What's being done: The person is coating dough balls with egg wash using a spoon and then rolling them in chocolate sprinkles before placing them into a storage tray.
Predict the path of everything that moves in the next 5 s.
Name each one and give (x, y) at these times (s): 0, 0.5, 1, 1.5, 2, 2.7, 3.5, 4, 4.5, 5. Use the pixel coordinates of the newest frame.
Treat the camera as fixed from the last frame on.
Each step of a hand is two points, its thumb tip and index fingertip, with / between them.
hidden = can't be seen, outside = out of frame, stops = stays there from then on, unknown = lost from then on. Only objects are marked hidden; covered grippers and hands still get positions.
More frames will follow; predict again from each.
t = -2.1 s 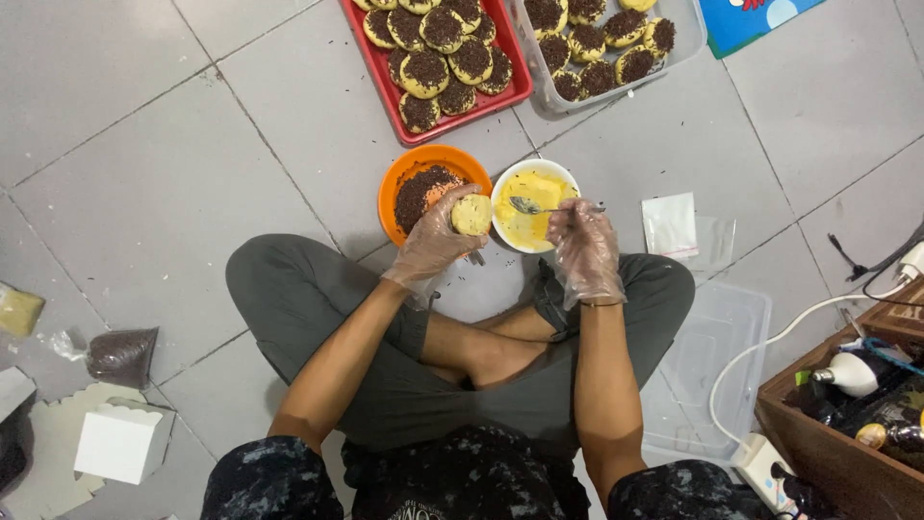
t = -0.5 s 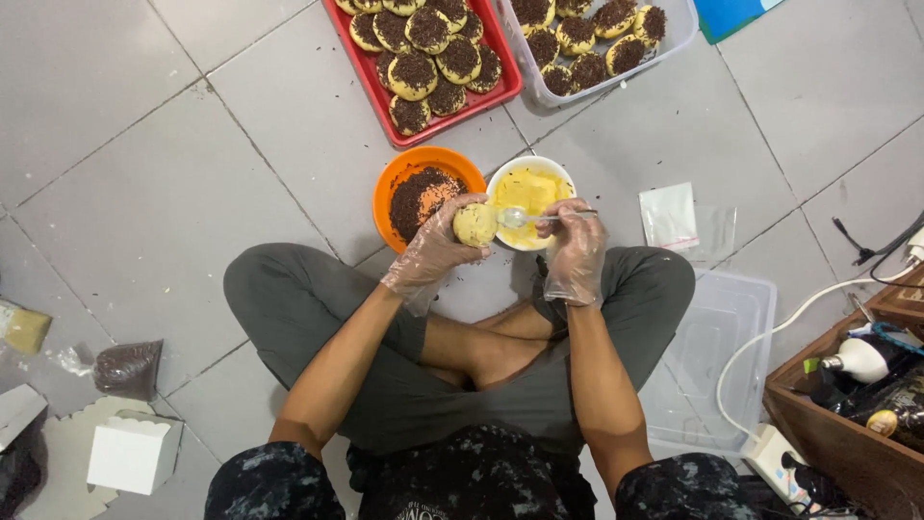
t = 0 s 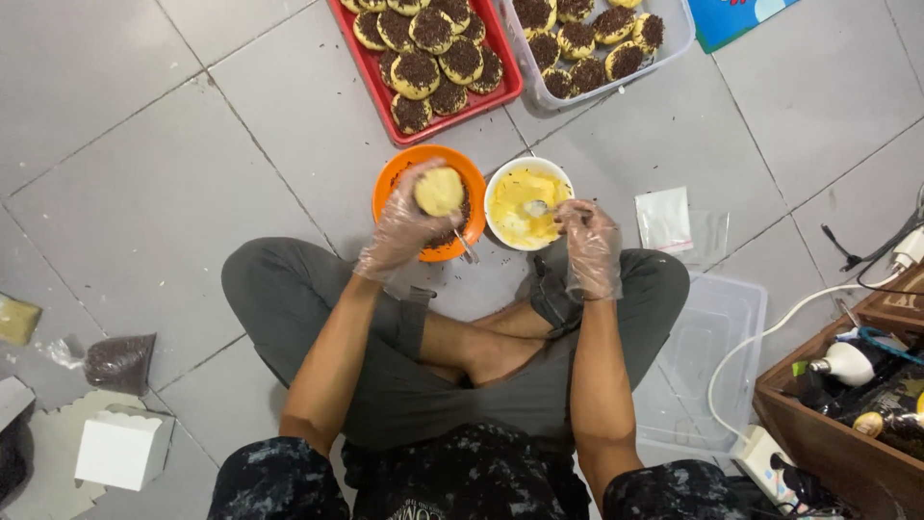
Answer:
round yellow dough ball (first): (439, 191) (392, 169) (388, 162) (388, 161) (401, 165) (433, 199) (450, 208) (451, 211) (426, 187) (422, 185)
metal egg wash spoon: (553, 209) (539, 225) (551, 224) stops
metal sprinkles spoon: (465, 246) (465, 246) (452, 223) (441, 195) (446, 238) (468, 224) (463, 220) (476, 216) (465, 235) (453, 247)
left hand: (461, 226)/(440, 162) (427, 195)/(386, 139) (419, 184)/(378, 133) (419, 182)/(374, 133) (427, 190)/(394, 137) (446, 224)/(441, 179) (455, 239)/(456, 188) (457, 239)/(456, 189) (437, 215)/(426, 163) (438, 213)/(424, 160)
right hand: (562, 211)/(561, 209) (524, 232)/(532, 231) (464, 236)/(478, 246) (451, 202)/(467, 217) (463, 247)/(460, 252) (497, 241)/(493, 242) (493, 242)/(498, 233) (496, 235)/(502, 230) (477, 250)/(483, 254) (476, 253)/(470, 257)

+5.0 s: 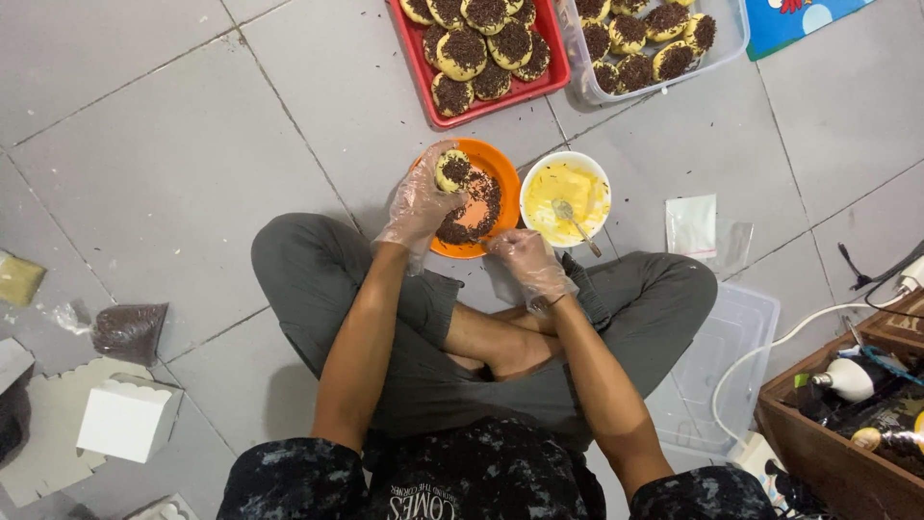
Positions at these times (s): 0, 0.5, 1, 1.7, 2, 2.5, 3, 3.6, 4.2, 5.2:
round yellow dough ball (first): (452, 170) (462, 182) (475, 191) (478, 194) (462, 181) (459, 176) (458, 175) (466, 189) (478, 190) (479, 192)
metal sprinkles spoon: (481, 238) (507, 208) (510, 205) (516, 205) (519, 202) (515, 209) (483, 241) (507, 209) (510, 209) (517, 206)
left hand: (466, 201)/(457, 144) (465, 210)/(462, 160) (488, 221)/(481, 174) (483, 228)/(485, 175) (464, 209)/(467, 156) (463, 207)/(461, 153) (477, 207)/(465, 167) (473, 222)/(478, 173) (491, 236)/(488, 176) (486, 228)/(493, 175)
right hand: (497, 246)/(489, 248) (523, 229)/(518, 228) (522, 230)/(526, 226) (529, 231)/(543, 217) (519, 227)/(538, 218) (526, 220)/(533, 229) (491, 246)/(484, 247) (526, 227)/(523, 227) (519, 230)/(531, 230) (534, 227)/(532, 226)

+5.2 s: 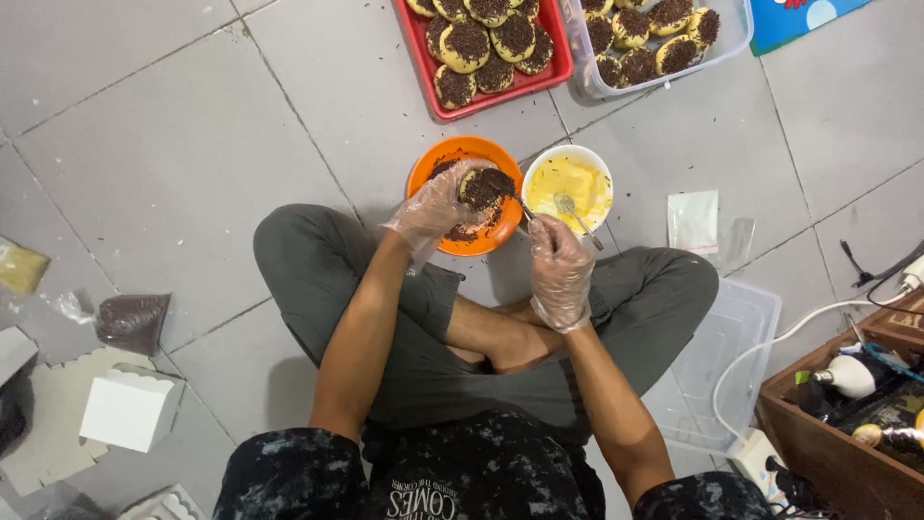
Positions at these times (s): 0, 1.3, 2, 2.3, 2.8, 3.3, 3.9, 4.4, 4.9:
round yellow dough ball (first): (479, 188) (478, 184) (475, 187) (472, 190) (471, 193) (486, 207) (484, 209) (490, 198) (555, 108)
metal sprinkles spoon: (517, 201) (513, 204) (492, 228) (492, 231) (492, 234) hidden hidden hidden (509, 237)
left hand: (486, 224)/(493, 171) (489, 226)/(490, 169) (476, 224)/(482, 166) (475, 226)/(484, 171) (477, 226)/(482, 174) (473, 241)/(498, 182) (477, 238)/(496, 188) (479, 233)/(503, 178) (480, 217)/(495, 167)
right hand: (534, 222)/(532, 221) (538, 222)/(539, 222) (509, 237)/(506, 240) (503, 244)/(505, 242) (511, 247)/(520, 234) (480, 237)/(513, 172) (485, 222)/(491, 165) (484, 220)/(494, 153) (533, 136)/(577, 60)

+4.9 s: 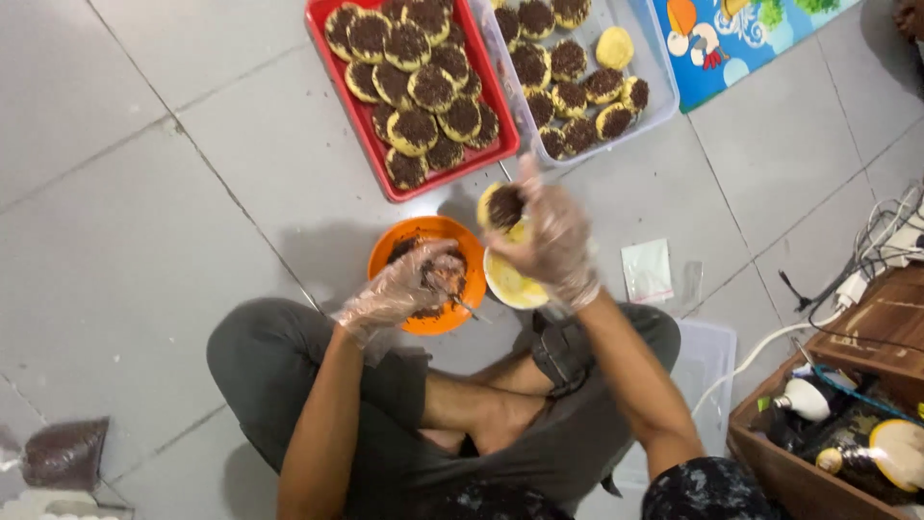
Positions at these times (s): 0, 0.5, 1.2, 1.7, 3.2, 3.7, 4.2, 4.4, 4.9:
round yellow dough ball (first): (502, 208) outside outside outside (515, 2) (515, 2) hidden hidden hidden
round yellow dough ball (second): hidden outside outside outside outside (484, 276) (462, 300) stops
left hand: (445, 302)/(454, 248) (457, 306)/(473, 255) (462, 304)/(476, 259) (460, 308)/(475, 258) (451, 308)/(462, 256) (466, 296)/(457, 254) (465, 294)/(455, 280) stops
right hand: (487, 217)/(519, 153) outside outside (518, 11)/outside outside (485, 273)/(495, 251) (457, 291)/(461, 280) (457, 293)/(462, 285) (446, 306)/(453, 278)

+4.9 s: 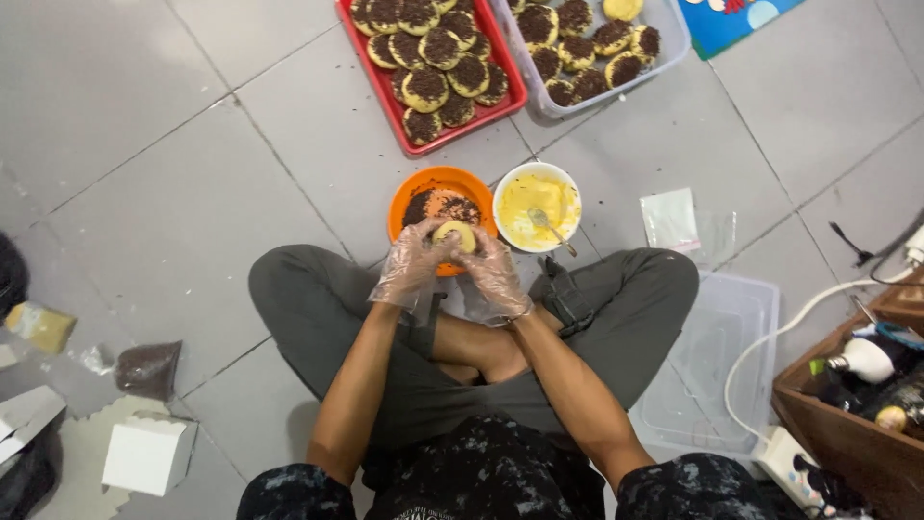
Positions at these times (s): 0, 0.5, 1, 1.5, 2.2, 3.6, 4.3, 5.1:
metal egg wash spoon: (552, 230) (552, 230) (552, 230) (545, 234) (544, 236) (569, 203) (549, 205) (498, 236)
left hand: (462, 244)/(456, 226) (467, 249)/(452, 209) (476, 261)/(450, 205) (473, 260)/(445, 203) (470, 258)/(442, 202) (470, 257)/(442, 201) (470, 257)/(443, 201) (477, 270)/(460, 211)
right hand: (445, 250)/(454, 226) (453, 239)/(458, 220) (485, 220)/(488, 205) (548, 253)/(568, 247) (546, 246)/(567, 245) (582, 199)/(577, 203) (574, 197)/(561, 199) (521, 233)/(506, 235)

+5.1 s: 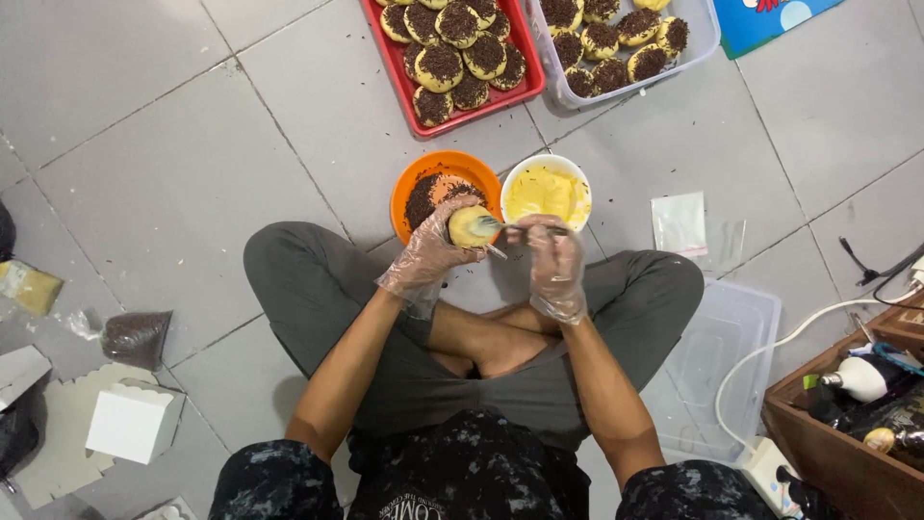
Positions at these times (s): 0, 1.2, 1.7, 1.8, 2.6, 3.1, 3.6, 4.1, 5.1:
metal egg wash spoon: (513, 227) (522, 224) (533, 217) (531, 214) (511, 230) (513, 213) (497, 237) (527, 220) (530, 217)
left hand: (488, 259)/(475, 198) (486, 258)/(471, 198) (486, 259)/(469, 198) (485, 258)/(468, 197) (478, 272)/(469, 200) (481, 254)/(464, 191) stops
right hand: (537, 224)/(521, 226) (550, 218)/(536, 220) (559, 214)/(545, 216) (562, 211)/(549, 211) (544, 218)/(532, 218) (535, 226)/(518, 217) (494, 252)/(488, 243) (545, 229)/(523, 227) (565, 215)/(544, 217)

